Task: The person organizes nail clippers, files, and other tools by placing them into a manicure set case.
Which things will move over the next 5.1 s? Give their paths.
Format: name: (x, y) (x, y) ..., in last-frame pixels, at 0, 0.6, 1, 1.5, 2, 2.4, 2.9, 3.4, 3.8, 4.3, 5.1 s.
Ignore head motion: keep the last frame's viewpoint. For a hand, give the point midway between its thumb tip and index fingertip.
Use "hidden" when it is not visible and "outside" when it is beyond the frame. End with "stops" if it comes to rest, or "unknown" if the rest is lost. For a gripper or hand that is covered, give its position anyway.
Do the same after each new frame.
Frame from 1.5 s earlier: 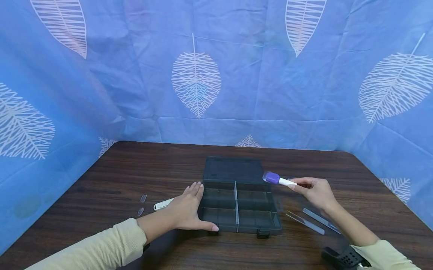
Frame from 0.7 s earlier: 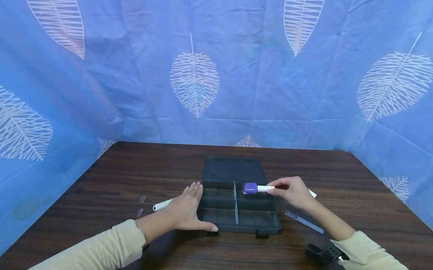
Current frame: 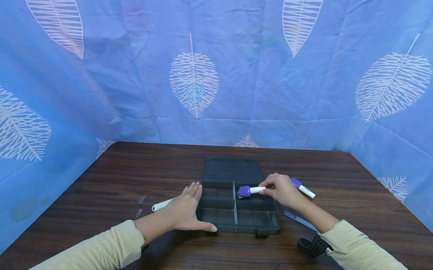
purple nail polish bottle with white cap: (300, 187) (300, 187) (300, 187) (300, 187) (300, 187) (300, 187) (301, 186) (300, 187) (298, 186) (298, 185) (286, 181)
right hand: (264, 190) (266, 195) (266, 194) (273, 180) (304, 180) (315, 187) (314, 195) (315, 196) (315, 194) (315, 189) (303, 184)

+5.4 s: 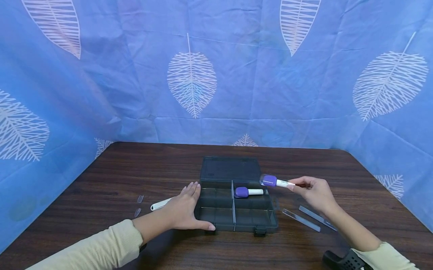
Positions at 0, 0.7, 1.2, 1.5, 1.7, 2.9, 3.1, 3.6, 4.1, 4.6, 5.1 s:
purple nail polish bottle with white cap: (277, 182) (252, 190) (249, 196) (249, 197) stops
right hand: (293, 184) (269, 190) (263, 195) (264, 197) (265, 198) (279, 189) (290, 199) (312, 222) (317, 226) (317, 228) (316, 223)

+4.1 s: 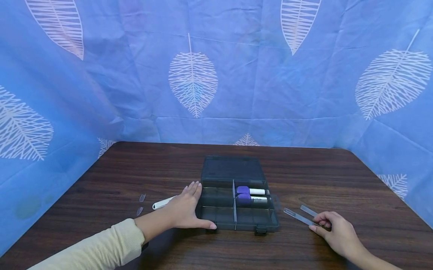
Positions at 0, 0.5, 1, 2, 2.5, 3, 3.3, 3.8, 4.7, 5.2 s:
clear glass nail file: (302, 219) (301, 219) (301, 215) (281, 201) (260, 203) (253, 209) (252, 211) stops
right hand: (318, 225) (319, 227) (317, 223) (296, 207) (277, 207) (267, 210) (266, 214) (266, 216) (299, 199) (326, 214)

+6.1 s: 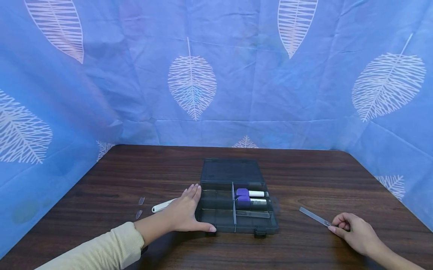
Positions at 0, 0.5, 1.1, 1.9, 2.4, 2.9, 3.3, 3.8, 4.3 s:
clear glass nail file: (319, 219) (318, 217) (312, 209) (288, 202) (273, 203) (259, 206) (253, 215) (252, 221) (251, 222)
right hand: (337, 226) (336, 225) (330, 217) (307, 209) (293, 208) (279, 211) (270, 217) (267, 223) (268, 224)

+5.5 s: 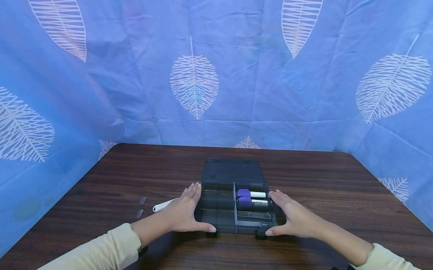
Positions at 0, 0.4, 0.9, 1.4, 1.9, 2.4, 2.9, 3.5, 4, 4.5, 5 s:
white and silver nail clipper: hidden hidden (162, 221) (162, 220) (165, 217) (179, 209) (195, 203) (213, 204) (217, 211) stops
left hand: (212, 204) (199, 204) (169, 220) (162, 228) (165, 223) (177, 212) (194, 208) (212, 208) (217, 212) stops

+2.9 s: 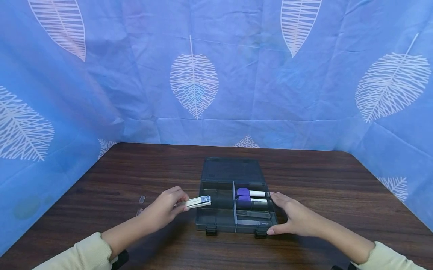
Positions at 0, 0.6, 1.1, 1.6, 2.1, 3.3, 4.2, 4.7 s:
white and silver nail clipper: (195, 202) (213, 203) (217, 210) stops
left hand: (194, 207) (211, 207) (217, 211) (216, 215) (214, 213) (174, 197) (165, 208) (165, 210)

